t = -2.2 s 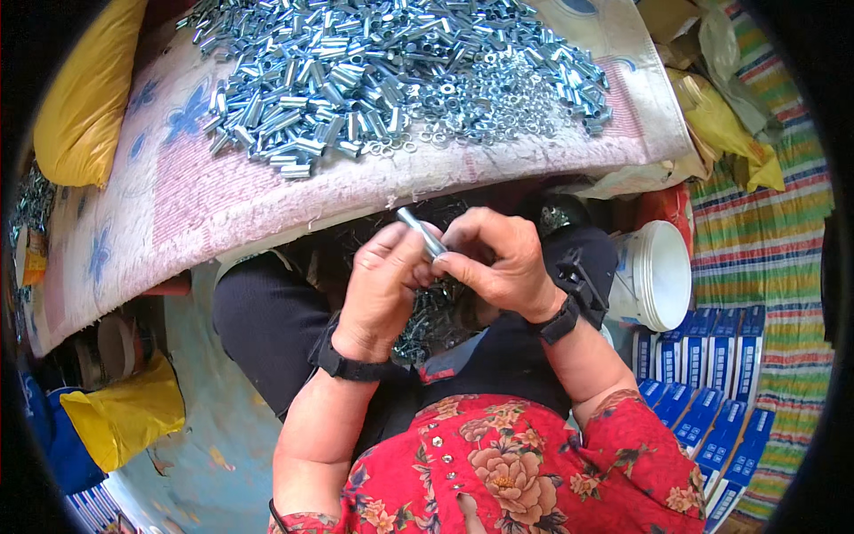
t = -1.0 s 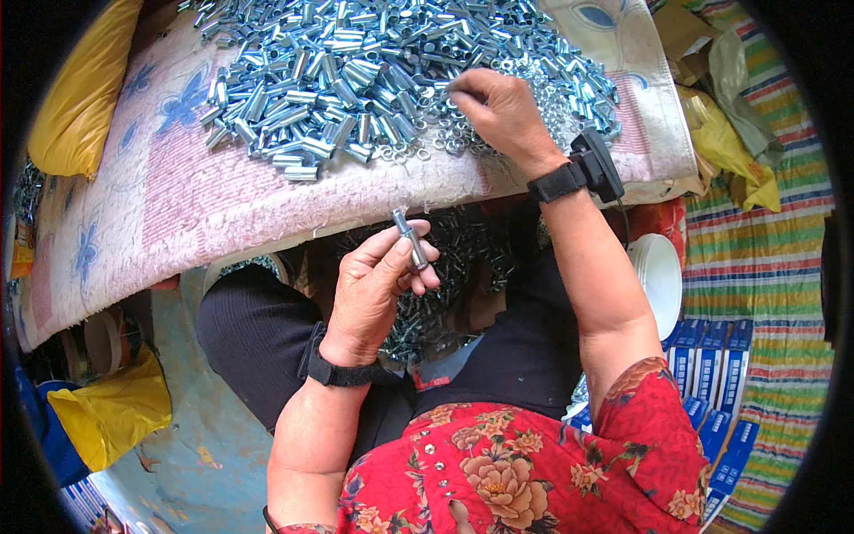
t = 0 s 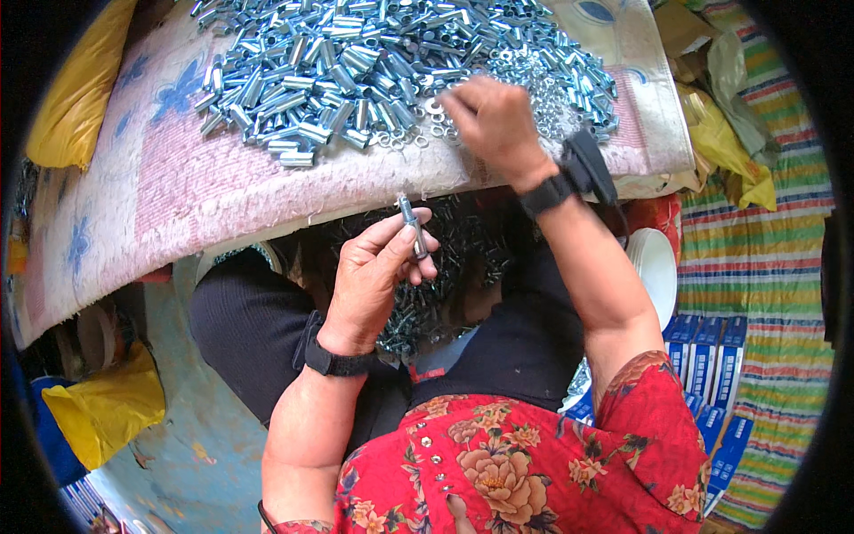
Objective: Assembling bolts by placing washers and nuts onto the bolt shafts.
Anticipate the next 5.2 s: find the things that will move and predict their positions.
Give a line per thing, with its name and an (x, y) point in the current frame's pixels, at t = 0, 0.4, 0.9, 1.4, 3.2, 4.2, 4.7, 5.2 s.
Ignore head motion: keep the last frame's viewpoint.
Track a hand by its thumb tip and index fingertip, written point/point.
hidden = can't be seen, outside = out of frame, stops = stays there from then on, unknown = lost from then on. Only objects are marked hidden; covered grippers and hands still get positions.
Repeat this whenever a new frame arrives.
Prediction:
silver bolt with sleeve: (414, 227) (406, 224) (423, 221) (418, 222) (432, 242) (422, 274) hidden hidden
flat silver washer: hidden hidden (424, 200) (418, 221) (432, 242) hidden hidden hidden
small hex nut: hidden hidden hidden (417, 210) hidden (430, 267) hidden hidden
left hand: (410, 229)/(426, 213) (408, 231)/(419, 215) (425, 237)/(424, 215) (418, 240)/(417, 216) (431, 253)/(430, 234) (426, 283)/(418, 268) (302, 172)/(299, 152) (307, 164)/(307, 137)
right hand: (445, 96)/(454, 100) (418, 137)/(435, 136) (427, 197)/(427, 195) (427, 206)/(416, 207) (445, 231)/(463, 224) (429, 263)/(434, 250) (307, 124)/(306, 117) (413, 97)/(414, 93)

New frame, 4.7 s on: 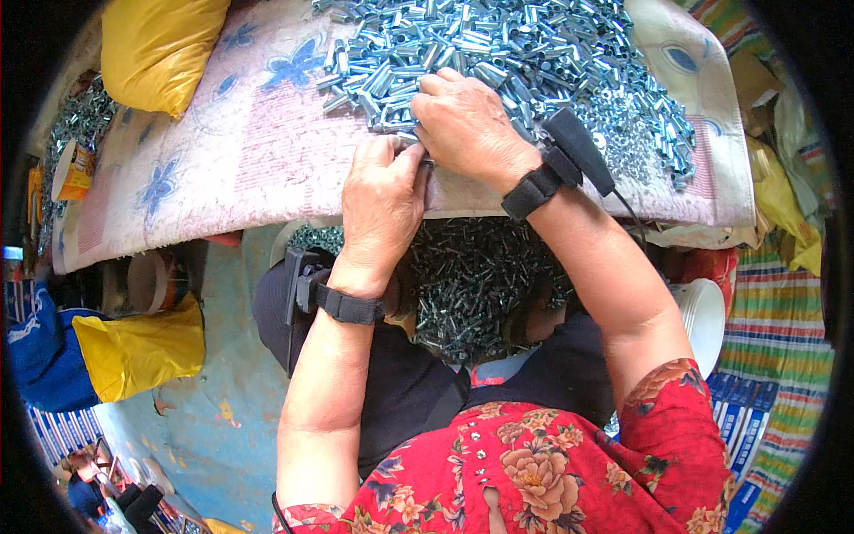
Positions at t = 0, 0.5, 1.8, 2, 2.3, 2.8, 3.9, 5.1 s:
silver metal sleeve: hidden (431, 144) (530, 227) (524, 233) (525, 231) (520, 240) (545, 245) (524, 237)
silver bolt: hidden (531, 115) (562, 251) (567, 254) (524, 229) (516, 230) (547, 235) (529, 228)
flat silver washer: hidden hidden hidden hidden hidden hidden (549, 239) (527, 231)
left hand: (421, 168)/(421, 149) (436, 161)/(437, 137) (528, 230)/(529, 221) (519, 233)/(524, 228) (524, 239)/(531, 229) (515, 236)/(522, 223) (547, 257)/(555, 236) (525, 247)/(529, 228)
right hand: (429, 125)/(428, 118) (540, 123)/(540, 120) (551, 248)/(563, 236) (560, 251)/(578, 210) (522, 258)/(534, 207) (562, 171)/(562, 156) (563, 236)/(569, 225) (575, 141)/(579, 132)

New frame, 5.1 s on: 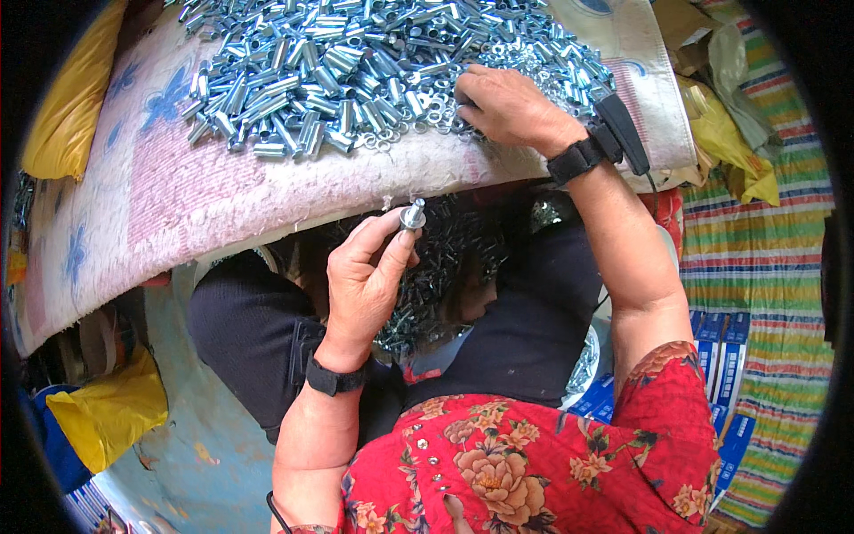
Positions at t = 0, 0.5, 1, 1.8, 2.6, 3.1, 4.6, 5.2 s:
silver metal sleeve: (410, 226) (418, 227) (418, 239) (418, 261) (426, 269) (431, 274) (459, 305) hidden
silver bolt: (414, 215) (419, 220) (441, 248) (422, 256) (431, 269) (440, 271) (467, 302) hidden
flat silver washer: (412, 219) (419, 220) (441, 245) (420, 256) (428, 267) (453, 265) (475, 299) hidden
small hex nut: hidden (425, 208) (427, 223) (431, 249) (456, 253) (472, 255) (494, 292) hidden
left hand: (412, 237)/(414, 215) (421, 239)/(423, 216) (436, 259)/(440, 237) (419, 276)/(428, 256) (426, 284)/(434, 264) (415, 286)/(412, 265) (437, 312)/(430, 320) (273, 160)/(275, 143)
right hand: (464, 105)/(468, 95) (438, 221)/(439, 209) (451, 241)/(442, 202) (439, 269)/(429, 241) (442, 270)/(461, 254) (477, 277)/(474, 252) (485, 298)/(493, 287) (305, 153)/(314, 144)

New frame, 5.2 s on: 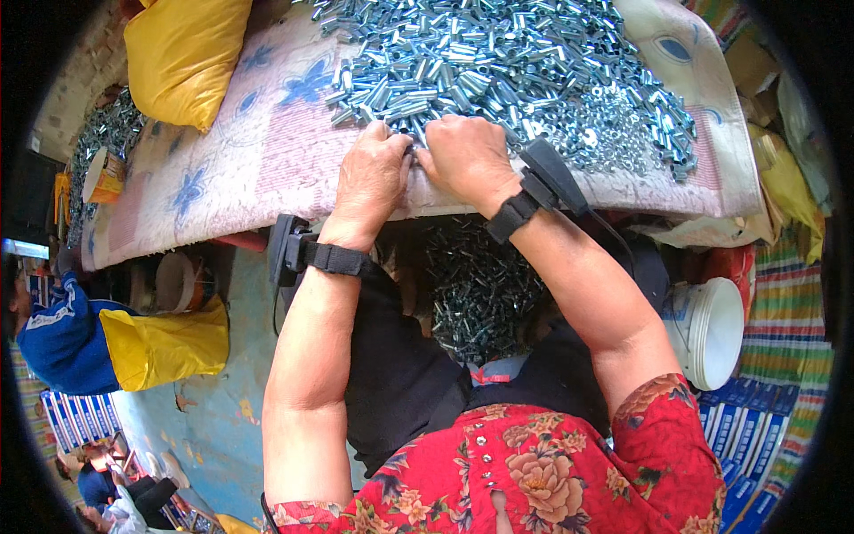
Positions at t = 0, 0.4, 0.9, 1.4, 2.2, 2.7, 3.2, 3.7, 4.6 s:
silver metal sleeve: hidden (375, 150) (483, 229) (513, 240) (532, 331) (496, 273) (499, 269) (518, 253) hidden
silver bolt: hidden (445, 133) (522, 264) (563, 281) (530, 329) (493, 266) (497, 262) (520, 250) (533, 275)
flat silver washer: hidden hidden hidden hidden hidden hidden hidden (532, 242) (531, 278)
left hand: (402, 156)/(406, 142) (373, 153)/(378, 140) (465, 231)/(477, 204) (514, 259)/(516, 221) (528, 337)/(532, 306) (482, 248)/(499, 254) (495, 253)/(509, 245) (523, 268)/(520, 248) (527, 296)/(528, 274)
right hand: (432, 155)/(439, 150) (454, 131)/(466, 126) (534, 288)/(538, 283) (572, 302)/(578, 297) (541, 369)/(564, 333) (542, 148)/(554, 132) (537, 143)/(545, 132) (539, 244)/(533, 233) (539, 284)/(540, 267)

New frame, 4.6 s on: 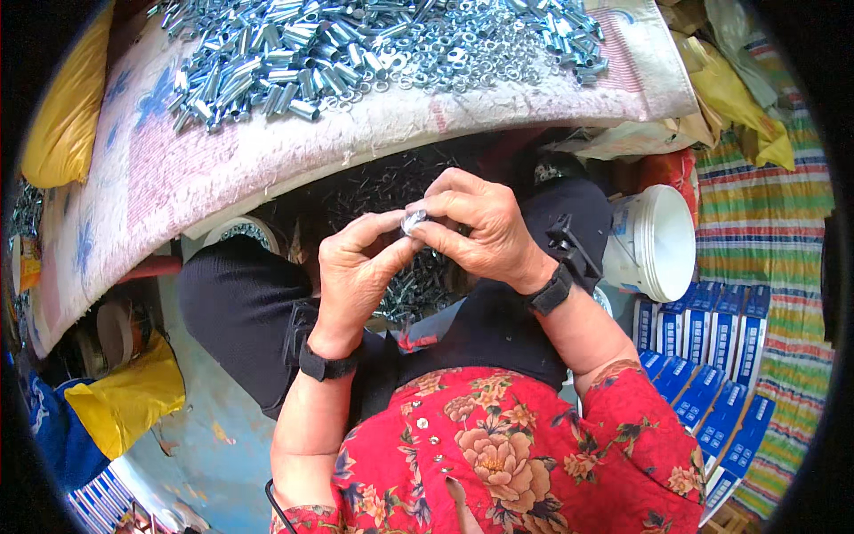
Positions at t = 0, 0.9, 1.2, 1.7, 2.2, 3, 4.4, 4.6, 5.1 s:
silver bolt: (415, 220) (394, 192) (392, 185) (408, 196) (410, 209) (414, 231) hidden hidden hidden
silver metal sleeve: hidden hidden hidden hidden hidden hidden (293, 111) (372, 163) (427, 202)
silver bolt: hidden hidden hidden hidden hidden hidden (287, 127) (343, 193) (439, 195)
flat silver washer: (414, 224) (393, 198) (391, 192) (407, 200) (409, 212) (411, 233) hidden hidden hidden
small hex nut: hidden hidden (431, 99) (414, 184) (418, 200) (424, 224) hidden hidden hidden
left hand: (415, 246)/(411, 220) (395, 222)/(394, 197) (393, 215)/(392, 189) (405, 220)/(406, 194) (420, 234)/(421, 215) (410, 250)/(407, 230) (286, 148)/(283, 124) (342, 215)/(315, 160) (406, 235)/(379, 187)
right hand: (423, 230)/(418, 211) (449, 72)/(431, 46) (442, 105)/(418, 52) (428, 194)/(388, 142) (414, 204)/(404, 155) (419, 237)/(427, 223) (297, 114)/(282, 94) (392, 158)/(365, 146) (450, 199)/(442, 194)

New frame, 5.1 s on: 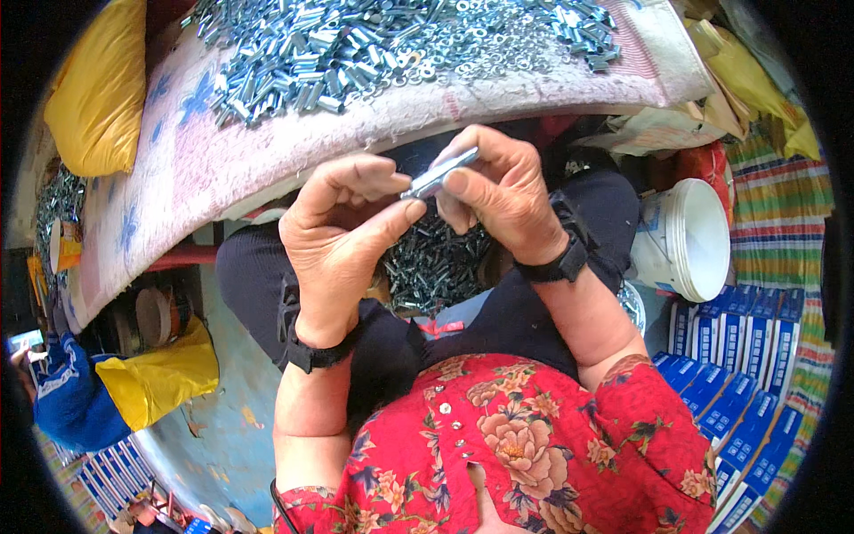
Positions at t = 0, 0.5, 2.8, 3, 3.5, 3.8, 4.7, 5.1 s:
silver metal sleeve: (430, 182) (428, 189) hidden (405, 187) hidden hidden hidden hidden
silver bolt: (440, 175) (428, 183) hidden (405, 178) (407, 166) (401, 157) (395, 155) (392, 154)
left hand: (413, 212)/(386, 169) (424, 203)/(429, 179) unknown
right hand: (448, 177)/(444, 175) (432, 151)/(450, 160) (446, 86)/(456, 83) (440, 83)/(454, 81) (407, 151)/(388, 140) (424, 102)/(414, 96) (439, 73)/(439, 64) (424, 84)/(433, 75)

